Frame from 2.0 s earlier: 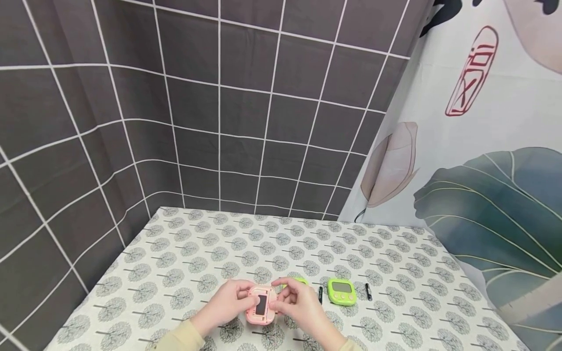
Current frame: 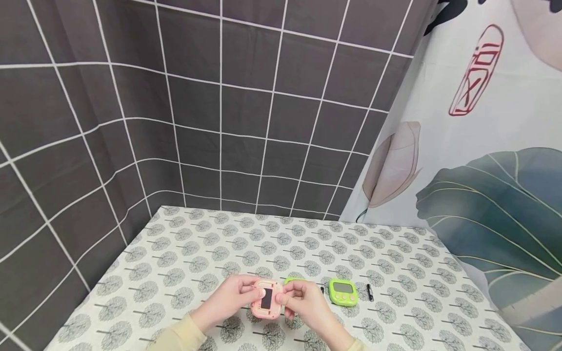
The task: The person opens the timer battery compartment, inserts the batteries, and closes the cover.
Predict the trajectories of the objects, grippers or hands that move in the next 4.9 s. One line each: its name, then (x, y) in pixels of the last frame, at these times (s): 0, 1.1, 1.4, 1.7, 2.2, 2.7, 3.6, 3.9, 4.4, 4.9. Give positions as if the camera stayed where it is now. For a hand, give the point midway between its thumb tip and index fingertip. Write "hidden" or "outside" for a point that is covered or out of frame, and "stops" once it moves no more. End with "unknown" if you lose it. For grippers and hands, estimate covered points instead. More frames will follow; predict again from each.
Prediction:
left hand: (270, 291) (270, 292) (268, 288) (269, 290) (272, 298) (273, 299) (275, 302) (274, 296) (272, 292) (270, 294)
right hand: (280, 300) (280, 300) (279, 301) (277, 309) (274, 313) (270, 315) (269, 304) (274, 298) (280, 297) (281, 295)

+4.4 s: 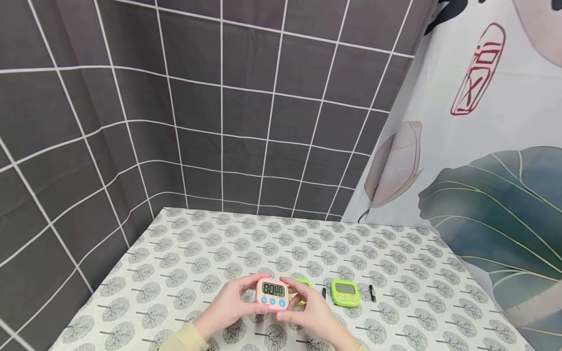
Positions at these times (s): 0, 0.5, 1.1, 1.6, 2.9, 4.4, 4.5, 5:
pink digital timer: (272, 293) (275, 294) (269, 289) (265, 288) stops
left hand: (274, 293) (272, 295) (264, 290) (262, 290) (257, 298) (279, 300) (280, 300) (291, 294)
right hand: (282, 297) (283, 296) (275, 292) (271, 291) (269, 291) (311, 291) stops

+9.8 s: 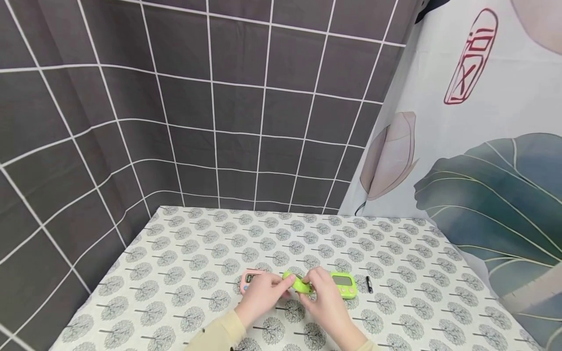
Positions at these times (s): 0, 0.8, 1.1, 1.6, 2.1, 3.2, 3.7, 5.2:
green digital timer: (297, 283) (294, 282) (293, 279) (292, 280) (291, 282) (291, 294) stops
right hand: (305, 293) (298, 297) (296, 295) (294, 297) (300, 281) (301, 300) (301, 302) (307, 288)

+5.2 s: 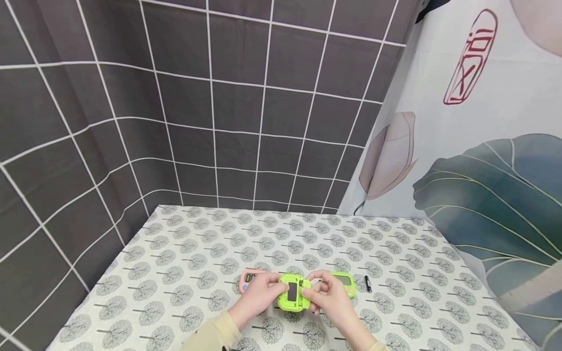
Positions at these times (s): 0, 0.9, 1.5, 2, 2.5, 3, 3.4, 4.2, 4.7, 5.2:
green battery cover: (306, 294) (302, 331) (307, 336) stops
right hand: (307, 287) (305, 324) (309, 333) (310, 332) (311, 328) (317, 303) (321, 293) (323, 294) (322, 291) (317, 288)

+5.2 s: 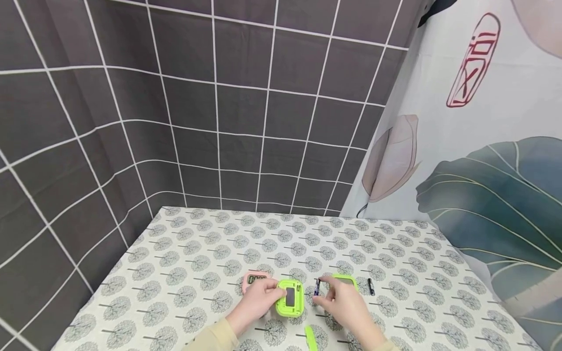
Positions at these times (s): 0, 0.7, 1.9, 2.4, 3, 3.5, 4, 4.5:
dark blue battery: (317, 288) (310, 293) (303, 303) (300, 302) (301, 304) (303, 307) (304, 305) (304, 302)
right hand: (319, 290) (311, 295) (300, 307) (300, 308) (301, 301) (303, 307) (304, 307) (304, 302)

